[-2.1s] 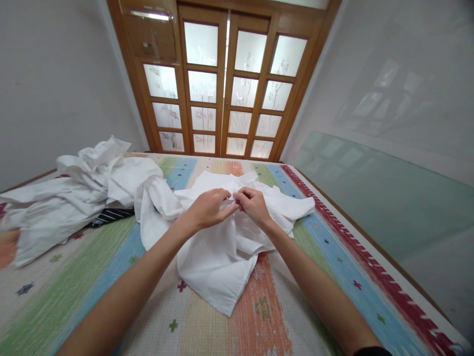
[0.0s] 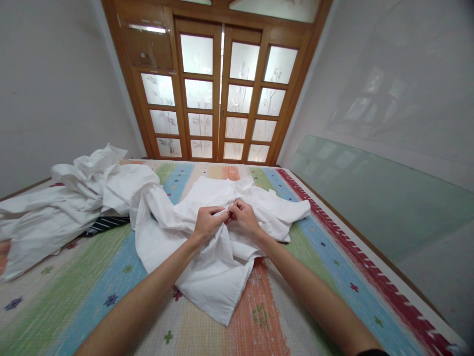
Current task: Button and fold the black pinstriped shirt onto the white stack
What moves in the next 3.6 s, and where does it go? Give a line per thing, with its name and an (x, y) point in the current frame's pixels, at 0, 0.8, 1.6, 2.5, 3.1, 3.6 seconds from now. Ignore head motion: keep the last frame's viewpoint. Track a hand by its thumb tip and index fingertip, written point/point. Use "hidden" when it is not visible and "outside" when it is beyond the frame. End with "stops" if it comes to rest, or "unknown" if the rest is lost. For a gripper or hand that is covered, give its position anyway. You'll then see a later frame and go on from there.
white button-up shirt: (218, 242) (216, 221) (212, 231) (214, 238) (212, 245) (214, 245)
left hand: (229, 214)/(231, 219) (192, 191)/(190, 191) (192, 216)/(195, 215) (228, 216)/(228, 223) (228, 221)/(227, 224) (228, 222)/(229, 224)
right hand: (228, 208)/(234, 212) (266, 178)/(265, 187) (228, 213)/(232, 225) (229, 211)/(230, 222) (224, 216)/(232, 229) (228, 216)/(233, 231)

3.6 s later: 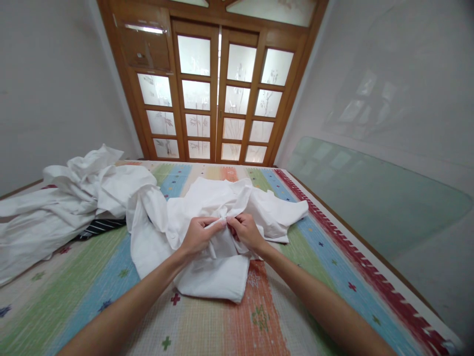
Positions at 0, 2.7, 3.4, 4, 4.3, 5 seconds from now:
white button-up shirt: (213, 247) (43, 145) (86, 184) stops
white button-up shirt: hidden (235, 203) (230, 206) (234, 213) (238, 230) (225, 239)
left hand: (227, 223)/(228, 225) (47, 134)/(34, 128) (128, 196)/(120, 180) (199, 210)/(200, 190) (207, 221)/(213, 222) (142, 255)/(146, 265)
right hand: (227, 218)/(232, 232) (207, 232)/(202, 224) (261, 218)/(270, 216) (267, 245)/(273, 248) (268, 251)/(261, 256) (263, 204)/(261, 205)

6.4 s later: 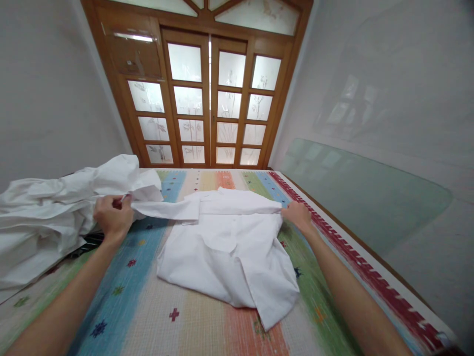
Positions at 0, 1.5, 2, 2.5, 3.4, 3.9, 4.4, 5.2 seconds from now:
white button-up shirt: (228, 242) (226, 248) (218, 249) (225, 249) (225, 249) (226, 250) stops
left hand: (129, 196)/(125, 201) (204, 250)/(194, 227) (205, 230)/(197, 228) (226, 202)/(232, 198) (228, 199)/(229, 203) (214, 193)/(215, 197) (217, 196)/(218, 199) (229, 211)/(229, 214)
right hand: (284, 209)/(287, 212) (241, 199)/(239, 196) (226, 201)/(229, 198) (231, 200)/(233, 203) (232, 204)/(234, 204) (239, 194)/(239, 200) (231, 206)/(232, 210) (234, 208)/(236, 216)

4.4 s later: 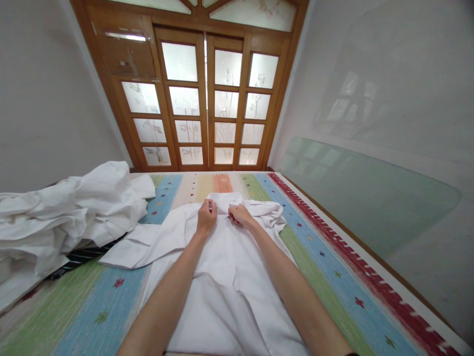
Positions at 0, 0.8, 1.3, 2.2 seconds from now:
left hand: (214, 203)/(215, 206) (227, 219)/(227, 223) (226, 220)/(228, 223) (211, 214)/(213, 216)
right hand: (230, 213)/(230, 218) (232, 216)/(234, 224) (231, 220)/(235, 227) (221, 228)/(230, 234)

